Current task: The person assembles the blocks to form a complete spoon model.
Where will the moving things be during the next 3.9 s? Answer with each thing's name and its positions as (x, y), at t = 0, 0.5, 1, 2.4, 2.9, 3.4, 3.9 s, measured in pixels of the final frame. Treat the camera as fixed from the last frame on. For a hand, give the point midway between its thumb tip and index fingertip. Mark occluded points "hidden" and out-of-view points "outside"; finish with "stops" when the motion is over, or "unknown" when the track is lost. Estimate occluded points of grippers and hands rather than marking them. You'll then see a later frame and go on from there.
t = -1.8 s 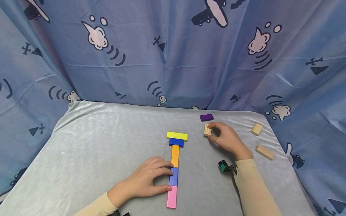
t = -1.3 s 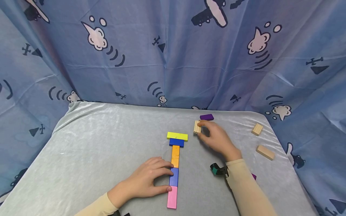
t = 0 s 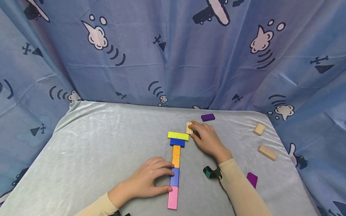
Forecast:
right hand: (195, 131) (195, 131) (194, 131) (210, 126) (224, 121) (240, 118) (254, 119)

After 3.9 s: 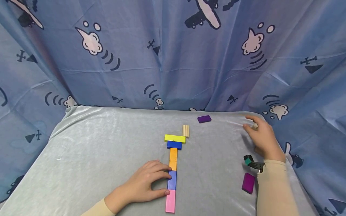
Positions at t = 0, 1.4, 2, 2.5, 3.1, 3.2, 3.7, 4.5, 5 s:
short striped wooden block: hidden (255, 129) (254, 128) (250, 123) (237, 119) (233, 119) (210, 119) (172, 123) (166, 127)
right hand: (249, 119) (258, 126) (255, 125) (252, 120) (239, 117) (235, 117) (212, 117) (175, 123) (169, 126)

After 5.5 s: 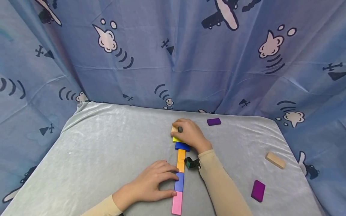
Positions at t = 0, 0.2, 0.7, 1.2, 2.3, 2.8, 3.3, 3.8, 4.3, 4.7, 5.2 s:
right hand: (178, 129) (177, 129) (178, 129) (180, 127) (179, 128) (181, 124) (194, 118) (208, 116) (219, 118) (220, 120) (219, 122)

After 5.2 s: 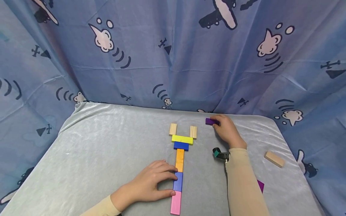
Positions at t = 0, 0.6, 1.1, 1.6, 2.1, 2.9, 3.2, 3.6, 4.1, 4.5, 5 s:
dark purple block: (212, 122) (212, 122) (209, 121) (202, 121) (192, 124) (184, 131) stops
right hand: (218, 121) (217, 121) (214, 121) (207, 120) (198, 123) (188, 130) (188, 131) (187, 132) (188, 133) (187, 130) (187, 133)

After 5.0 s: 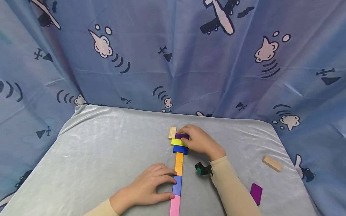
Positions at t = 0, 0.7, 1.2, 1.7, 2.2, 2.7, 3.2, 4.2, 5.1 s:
magenta-purple block: (256, 194) (256, 194) (256, 194) (257, 197) (263, 202) (262, 205) (263, 206) (249, 194) (228, 166)
right hand: (185, 136) (213, 164) (241, 185) (257, 197) (260, 201) (262, 202) (265, 204) (249, 192) (231, 165)

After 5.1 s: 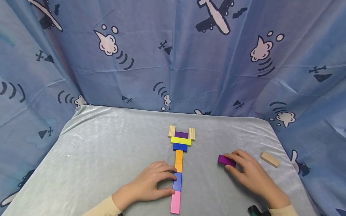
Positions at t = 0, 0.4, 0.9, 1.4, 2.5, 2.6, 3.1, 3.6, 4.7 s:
magenta-purple block: (227, 161) (218, 150) (206, 140) (194, 130) (183, 127) stops
right hand: (229, 161) (221, 150) (209, 140) (196, 131) (186, 127) (186, 127) (186, 128) (186, 128) (187, 125)

